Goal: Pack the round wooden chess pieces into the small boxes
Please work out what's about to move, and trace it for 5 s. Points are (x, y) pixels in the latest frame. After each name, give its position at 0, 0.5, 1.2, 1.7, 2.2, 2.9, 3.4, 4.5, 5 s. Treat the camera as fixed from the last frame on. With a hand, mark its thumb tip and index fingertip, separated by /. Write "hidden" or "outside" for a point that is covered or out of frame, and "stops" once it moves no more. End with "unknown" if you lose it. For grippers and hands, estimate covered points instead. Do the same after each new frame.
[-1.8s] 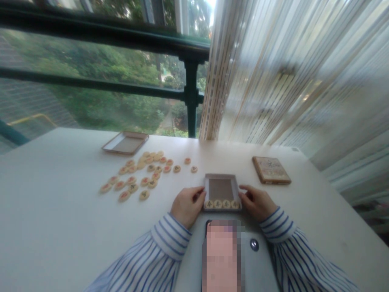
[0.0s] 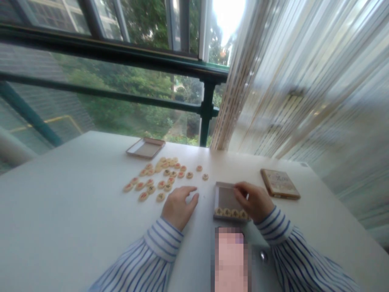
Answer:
round wooden chess piece with dark character: (168, 187) (168, 187) (168, 188) (172, 186) (181, 188) (205, 195) (220, 192) stops
left hand: (197, 195)/(197, 190) (171, 190)/(169, 183) (170, 190)/(168, 183) (173, 189)/(171, 179) (182, 192)/(180, 179) (204, 201)/(204, 187) (217, 199)/(220, 184) (216, 196)/(217, 192) (215, 194)/(216, 192)
right hand: (236, 192)/(234, 191) (203, 191)/(201, 188) (193, 192)/(192, 188) (195, 191)/(194, 188) (208, 187)/(207, 184) (228, 193)/(224, 191) (228, 193)/(224, 192) (222, 192)/(219, 192) (221, 200)/(218, 192)

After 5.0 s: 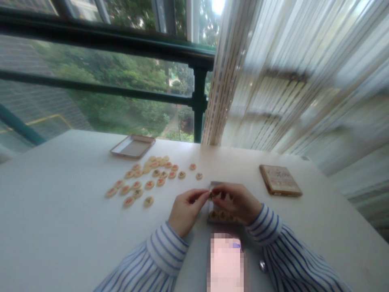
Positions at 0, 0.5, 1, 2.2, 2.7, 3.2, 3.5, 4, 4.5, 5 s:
round wooden chess piece with dark character: (213, 195) (214, 197) (215, 197) (213, 205) stops
right hand: (216, 203)/(211, 194) (216, 204)/(212, 197) (218, 204)/(215, 198) (216, 208)/(214, 204) stops

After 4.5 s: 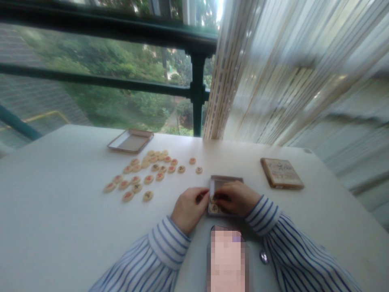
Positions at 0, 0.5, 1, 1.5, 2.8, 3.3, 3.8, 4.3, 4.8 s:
left hand: (208, 196)/(211, 192) (209, 195)/(211, 192) (209, 196)/(211, 192) (208, 196)/(211, 192) (210, 200)/(214, 193) (207, 201)/(209, 194) (177, 203)/(179, 195) (146, 201)/(146, 193) (148, 200)/(150, 193)
right hand: (218, 203)/(215, 200) (218, 203)/(216, 200) (218, 202)/(215, 200) (218, 203)/(215, 200) (247, 197)/(243, 190) (251, 193)/(249, 188) (226, 190)/(223, 189) (180, 196)/(178, 194) (167, 198)/(169, 197)

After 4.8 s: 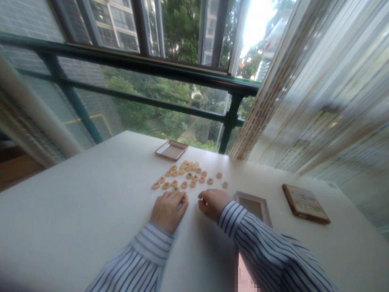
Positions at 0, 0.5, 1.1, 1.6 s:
round wooden chess piece with dark character: (184, 199) (188, 197) (203, 202) (225, 206)
left hand: (186, 201)/(186, 195) (189, 202)/(189, 194) (205, 207)/(206, 198) (229, 212)/(230, 202)
right hand: (202, 203)/(201, 202) (205, 203)/(203, 202) (224, 198)/(220, 194) (244, 204)/(239, 200)

